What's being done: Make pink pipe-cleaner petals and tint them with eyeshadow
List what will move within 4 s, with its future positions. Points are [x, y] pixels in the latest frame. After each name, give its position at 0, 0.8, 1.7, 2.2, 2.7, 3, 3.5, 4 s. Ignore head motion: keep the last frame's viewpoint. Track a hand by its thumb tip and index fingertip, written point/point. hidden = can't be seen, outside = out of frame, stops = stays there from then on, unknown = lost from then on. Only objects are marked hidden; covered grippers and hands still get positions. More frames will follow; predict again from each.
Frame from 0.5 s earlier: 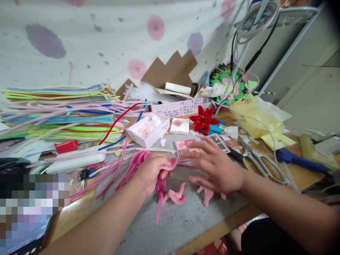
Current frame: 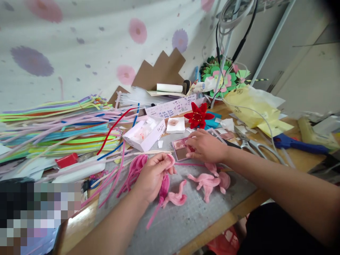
light pink pipe-cleaner petal: [171, 160] [170, 161] [170, 160] [170, 163] [175, 169] stops
left hand: [173, 160]/[171, 164] [175, 161]/[172, 164] [175, 159]/[171, 164] [175, 160]/[173, 165] [178, 165]/[177, 170] [179, 167]/[178, 172] [179, 168]/[177, 173] [175, 165]/[176, 171]
right hand: [187, 156]/[191, 150] [187, 196]/[184, 179] [189, 153]/[192, 149] [186, 156]/[189, 150] [197, 216]/[191, 194] [197, 215]/[192, 191] [197, 213]/[191, 187] [193, 153]/[195, 146]

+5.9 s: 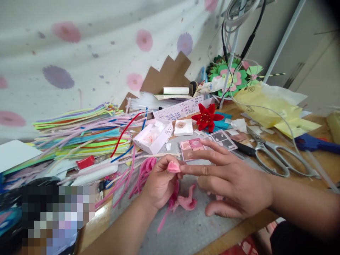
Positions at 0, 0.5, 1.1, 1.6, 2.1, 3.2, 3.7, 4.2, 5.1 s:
light pink pipe-cleaner petal: [173, 167] [171, 164] [168, 180] [166, 178] [168, 170] [177, 159] [174, 160] [174, 160] [180, 185]
left hand: [179, 165]/[176, 172] [178, 163]/[175, 171] [175, 182]/[175, 186] [175, 180]/[175, 186] [175, 170]/[171, 182] [179, 159]/[176, 163] [177, 159]/[172, 170] [177, 164]/[172, 173] [184, 180]/[176, 197]
right hand: [204, 221]/[198, 192] [195, 212]/[191, 188] [200, 152]/[202, 150] [199, 152]/[202, 148] [189, 222]/[182, 192] [205, 148]/[208, 147] [198, 155]/[196, 147] [190, 189]/[186, 174] [263, 182]/[259, 173]

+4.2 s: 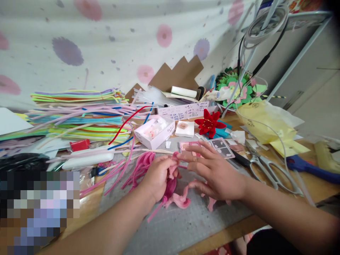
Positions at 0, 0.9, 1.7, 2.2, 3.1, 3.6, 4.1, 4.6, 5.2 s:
light pink pipe-cleaner petal: [175, 157] [177, 182] [180, 186] [183, 189] stops
light pink pipe-cleaner petal: [217, 190] [217, 190] [215, 186] [184, 157] [170, 156] [172, 160] [173, 160] [174, 159] [174, 154]
left hand: [178, 162]/[172, 169] [182, 178]/[172, 194] [208, 181]/[208, 184] [181, 154]/[179, 160] [173, 153]/[170, 162] [176, 155]/[173, 166] [177, 156]/[174, 168] [177, 154]/[174, 169] [176, 155]/[172, 167]
right hand: [188, 187]/[186, 172] [262, 190]/[259, 181] [250, 172]/[249, 167] [214, 159]/[211, 156] [197, 155]/[198, 151] [186, 178]/[181, 168] [186, 179]/[182, 171] [202, 145]/[202, 145] [196, 152]/[195, 150]

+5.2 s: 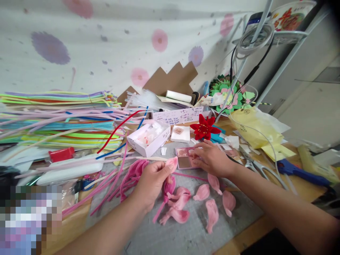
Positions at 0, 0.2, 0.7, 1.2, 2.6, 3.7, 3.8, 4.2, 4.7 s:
light pink pipe-cleaner petal: [172, 164] [172, 166] [172, 167] [172, 165] [168, 166] [165, 163] [165, 165] [164, 168] [163, 172]
left hand: [174, 164]/[170, 178] [174, 164]/[170, 179] [175, 165]/[172, 178] [175, 164]/[172, 177] [171, 162]/[167, 173] [166, 162]/[163, 171] [167, 162]/[162, 173] [169, 165]/[161, 176] [170, 170]/[162, 182]
right hand: [194, 159]/[193, 158] [190, 164]/[186, 157] [182, 182]/[179, 175] [184, 183]/[182, 175] [183, 192]/[182, 181] [193, 160]/[193, 157] [191, 161]/[189, 154] [180, 205]/[177, 186] [182, 209]/[179, 194]

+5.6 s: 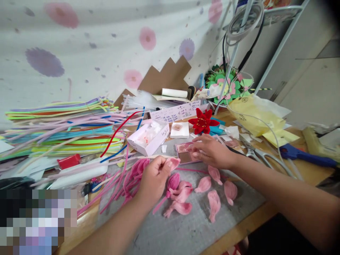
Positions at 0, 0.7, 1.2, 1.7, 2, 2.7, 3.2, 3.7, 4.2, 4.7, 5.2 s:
light pink pipe-cleaner petal: [173, 164] [175, 169] [176, 169] [173, 165] [170, 164] [170, 165] [170, 164] [168, 161] [164, 161] [164, 165] [166, 164]
left hand: [173, 162]/[171, 171] [174, 165]/[173, 175] [174, 165]/[173, 175] [170, 164]/[167, 174] [167, 163]/[165, 173] [167, 163]/[166, 173] [167, 164]/[166, 173] [167, 159]/[167, 172] [165, 157]/[164, 167] [168, 164]/[165, 173] [167, 161]/[168, 168]
right hand: [193, 155]/[191, 154] [195, 189]/[192, 178] [196, 187]/[195, 179] [198, 157]/[196, 155] [196, 152]/[197, 153] [188, 182]/[185, 174] [184, 184]/[184, 181] [193, 158]/[191, 154] [191, 157]/[189, 152] [180, 205]/[178, 187] [178, 202]/[177, 189]

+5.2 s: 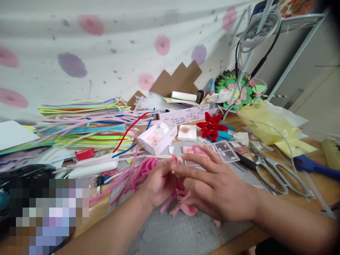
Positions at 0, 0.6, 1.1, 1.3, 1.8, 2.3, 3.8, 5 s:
light pink pipe-cleaner petal: [175, 164] [171, 172] [169, 167] [168, 167] [168, 170] [168, 169] hidden [177, 157]
left hand: [176, 162]/[177, 168] [179, 172]/[174, 179] [174, 165]/[170, 176] [174, 167]/[169, 177] [174, 169]/[171, 178] [175, 173]/[171, 179] unknown
right hand: [186, 201]/[185, 189] [194, 196]/[190, 182] [203, 158]/[204, 156] [198, 160]/[196, 154] [189, 203]/[186, 188] [187, 209]/[182, 188] [191, 199]/[187, 187] [190, 185]/[186, 176]

